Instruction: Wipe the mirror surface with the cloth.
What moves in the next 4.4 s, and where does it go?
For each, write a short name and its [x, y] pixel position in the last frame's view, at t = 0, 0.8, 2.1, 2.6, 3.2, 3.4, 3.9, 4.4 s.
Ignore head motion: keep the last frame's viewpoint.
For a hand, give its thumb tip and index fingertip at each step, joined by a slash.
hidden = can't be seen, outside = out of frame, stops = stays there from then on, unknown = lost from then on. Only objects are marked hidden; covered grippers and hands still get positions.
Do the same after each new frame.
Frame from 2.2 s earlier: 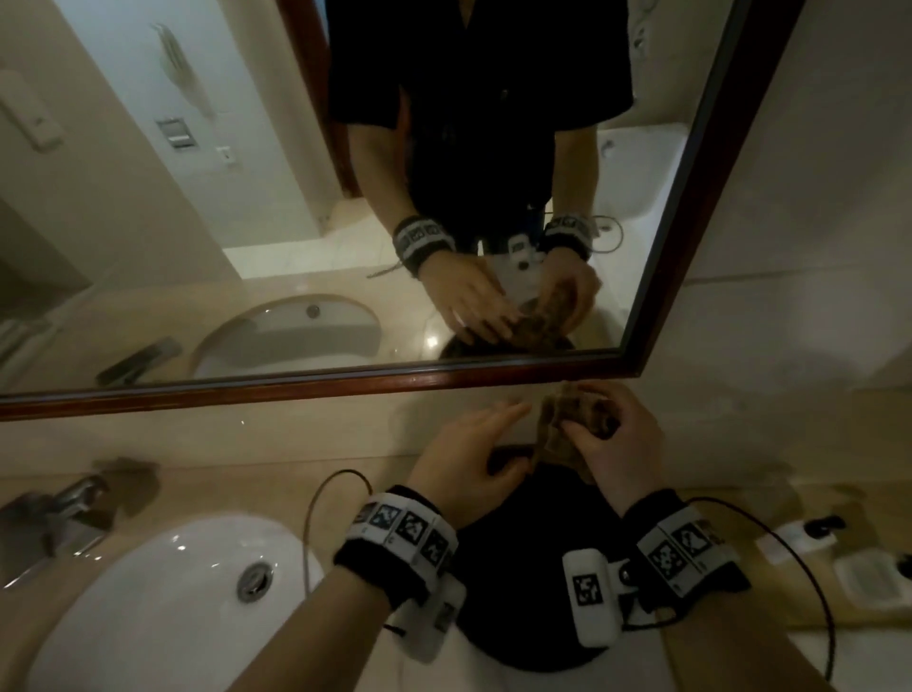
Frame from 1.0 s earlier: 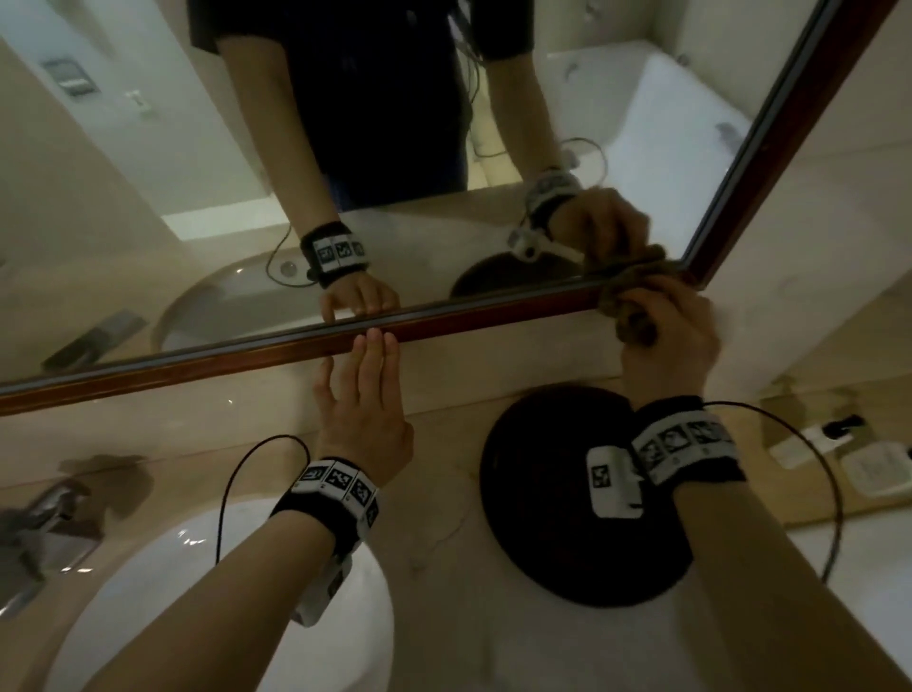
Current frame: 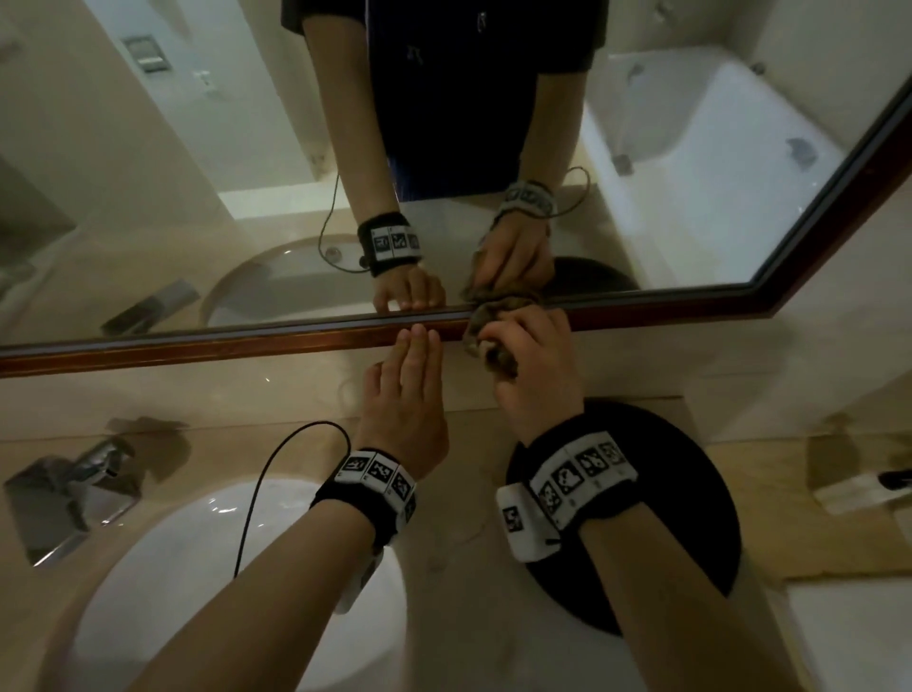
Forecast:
brown cloth: [494, 332] [517, 333] [394, 349] [360, 347] [282, 353] [351, 353] [277, 356] [265, 355]
left hand: [432, 406]/[425, 338] [445, 421]/[427, 330] [338, 446]/[339, 337] [341, 450]/[343, 339] [237, 447]/[250, 348] [235, 451]/[249, 351] [235, 466]/[241, 437] [237, 463]/[249, 426]
right hand: [507, 373]/[492, 339] [517, 343]/[509, 337] [403, 355]/[390, 338] [364, 353]/[349, 335] [292, 362]/[274, 341] [360, 363]/[344, 333] [286, 367]/[266, 343] [273, 369]/[247, 344]

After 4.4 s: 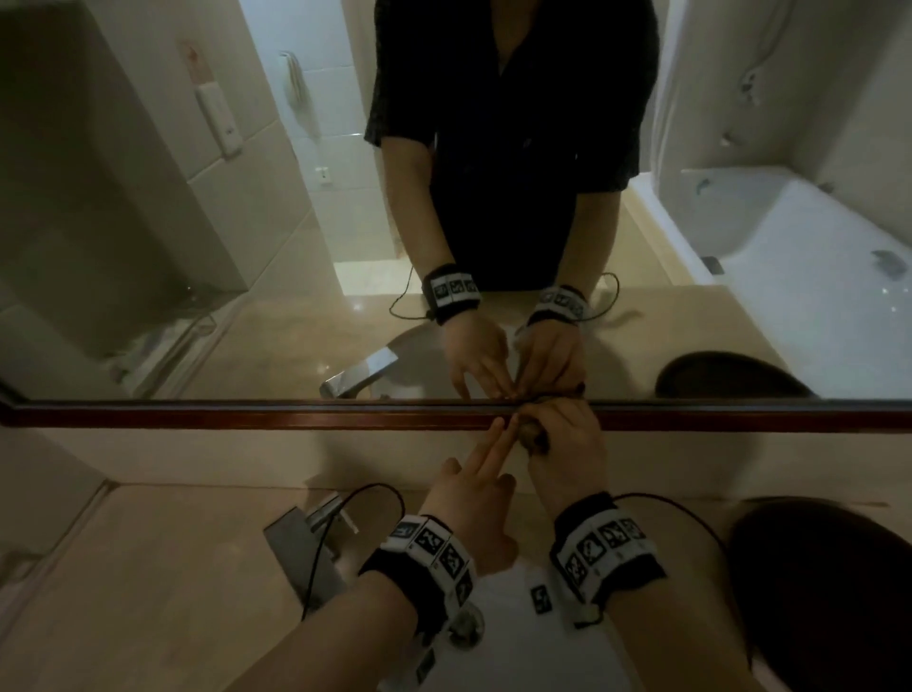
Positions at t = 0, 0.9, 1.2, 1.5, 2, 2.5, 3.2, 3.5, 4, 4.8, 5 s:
brown cloth: [533, 429] [569, 432] [461, 427] [497, 433] [423, 430] [348, 427] [258, 427] [290, 427] [267, 431] [155, 429] [87, 427]
left hand: [511, 533]/[506, 496] [443, 498]/[444, 474] [437, 503]/[445, 474] [302, 512]/[324, 486] [283, 520]/[303, 494] [295, 519]/[296, 507] [210, 505]/[239, 469] [139, 489]/[148, 424] [121, 511]/[151, 424] [78, 498]/[66, 414] [76, 496]/[70, 415]
right hand: [534, 443]/[521, 418] [574, 445]/[564, 418] [471, 440]/[456, 421] [501, 443]/[491, 416] [423, 429]/[414, 418] [345, 446]/[335, 422] [260, 454]/[248, 426] [292, 435]/[281, 417] [268, 439]/[257, 417] [159, 426]/[146, 418] [91, 435]/[78, 428]

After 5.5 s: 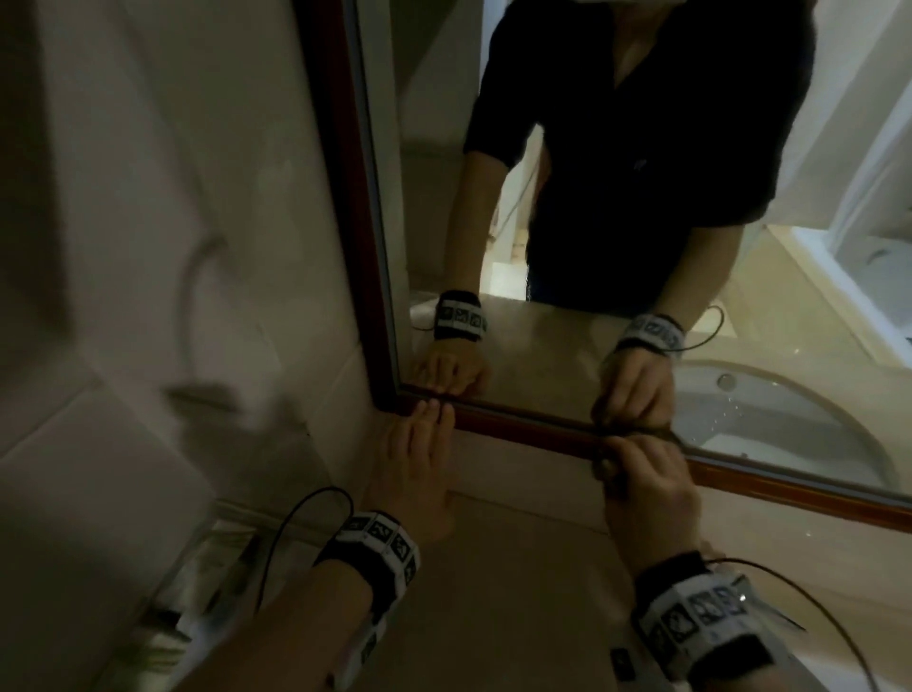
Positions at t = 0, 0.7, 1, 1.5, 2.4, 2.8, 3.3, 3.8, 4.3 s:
brown cloth: [611, 464] [575, 228] [578, 303] [557, 377] [492, 263] [535, 305] [550, 349] [544, 377] [480, 272]
left hand: [451, 523]/[439, 418] [415, 282]/[363, 182] [421, 298]/[374, 196] [424, 307]/[387, 203] [420, 311]/[388, 200] [417, 307]/[387, 199] [415, 300]/[389, 203] [406, 270]/[370, 156] [381, 152]/outside
right hand: [607, 467]/[604, 448] [550, 308]/[525, 260] [571, 370]/[555, 297] [543, 386]/[597, 309] [423, 365]/[443, 280] [499, 323]/[550, 230] [546, 349]/[602, 272] [533, 387]/[565, 316] [484, 358]/[464, 269]

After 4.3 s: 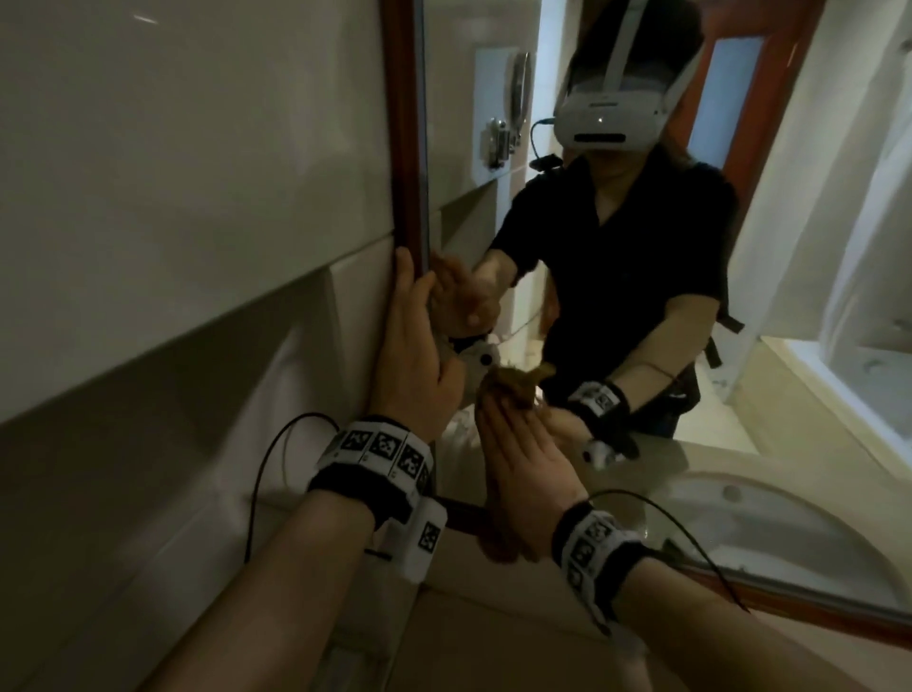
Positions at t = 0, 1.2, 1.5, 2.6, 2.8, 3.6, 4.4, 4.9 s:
brown cloth: [502, 414] [465, 496] [467, 433] [502, 518] [476, 363] [464, 362] [527, 433] [549, 446]
right hand: [506, 479]/[490, 412] [473, 485]/[461, 442] [466, 427]/[461, 378] [508, 509]/[487, 466] [486, 347]/[483, 278] [453, 376]/[444, 304] [541, 420]/[525, 354] [571, 435]/[554, 378]

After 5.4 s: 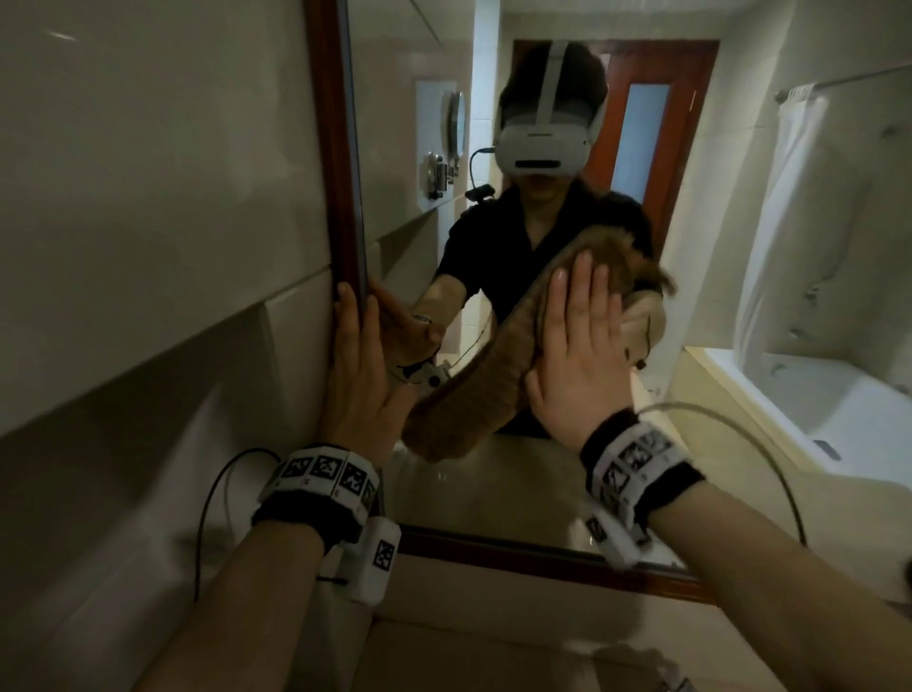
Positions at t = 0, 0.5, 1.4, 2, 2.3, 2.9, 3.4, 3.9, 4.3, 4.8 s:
brown cloth: [524, 350] [553, 340] [504, 446] [446, 555] [452, 548] [448, 566] [602, 613] [733, 635] [727, 625] [753, 595]
left hand: [402, 382]/[369, 300] [400, 384]/[371, 303] [396, 404]/[356, 320] [425, 608]/[419, 538] [406, 599]/[388, 538] [431, 606]/[420, 544] [571, 656]/[574, 573] [654, 669]/[633, 585] [707, 674]/[699, 586] [707, 680]/[700, 601]
right hand: [533, 360]/[561, 282] [554, 347]/[601, 267] [500, 455]/[507, 391] [453, 645]/[438, 561] [450, 612]/[433, 545] [461, 610]/[445, 562] [624, 627]/[605, 580] [752, 653]/[744, 600] [751, 625]/[737, 592] [773, 553]/[790, 563]

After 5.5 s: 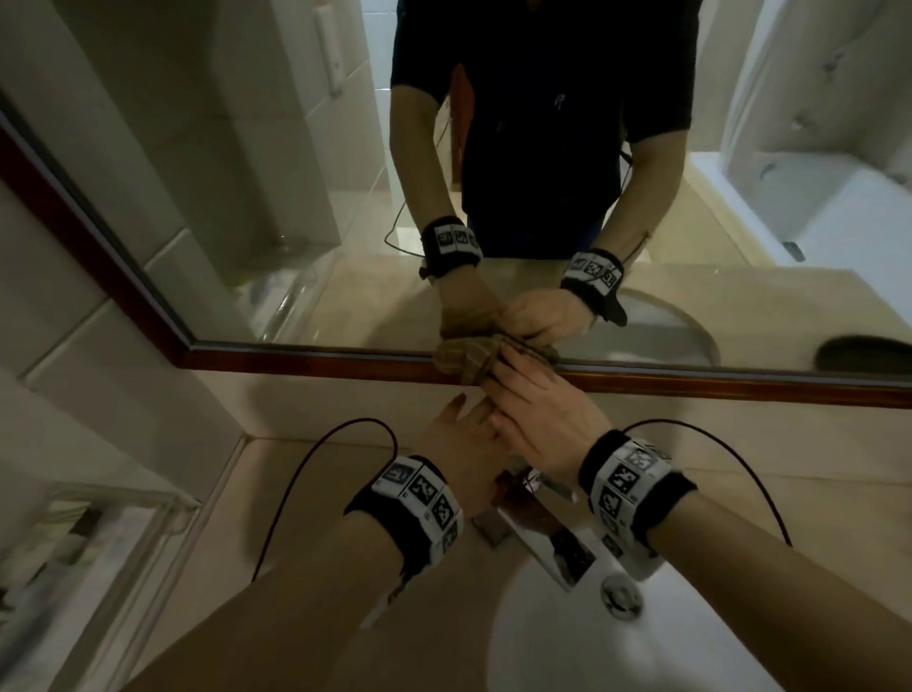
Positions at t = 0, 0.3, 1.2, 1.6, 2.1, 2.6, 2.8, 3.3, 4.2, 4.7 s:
brown cloth: [482, 360] [622, 363] [688, 374] [820, 377] [896, 385] [831, 371] [782, 368] [652, 367] [904, 380] outside
left hand: [506, 471]/[517, 413] [510, 462]/[537, 384] [634, 467]/[672, 392] [687, 506]/[684, 437] [717, 486]/[729, 429] [639, 498]/[641, 448] [625, 476]/[612, 439] [618, 502]/[604, 449] [809, 488]/[817, 446] [861, 496]/[846, 432]
right hand: [494, 409]/[486, 379] [581, 411]/[597, 369] [668, 446]/[661, 392] [757, 443]/[773, 389] [847, 450]/[854, 404] [800, 453]/[802, 390] [754, 453]/[745, 386] [673, 440]/[645, 392] [886, 444]/[867, 393] outside

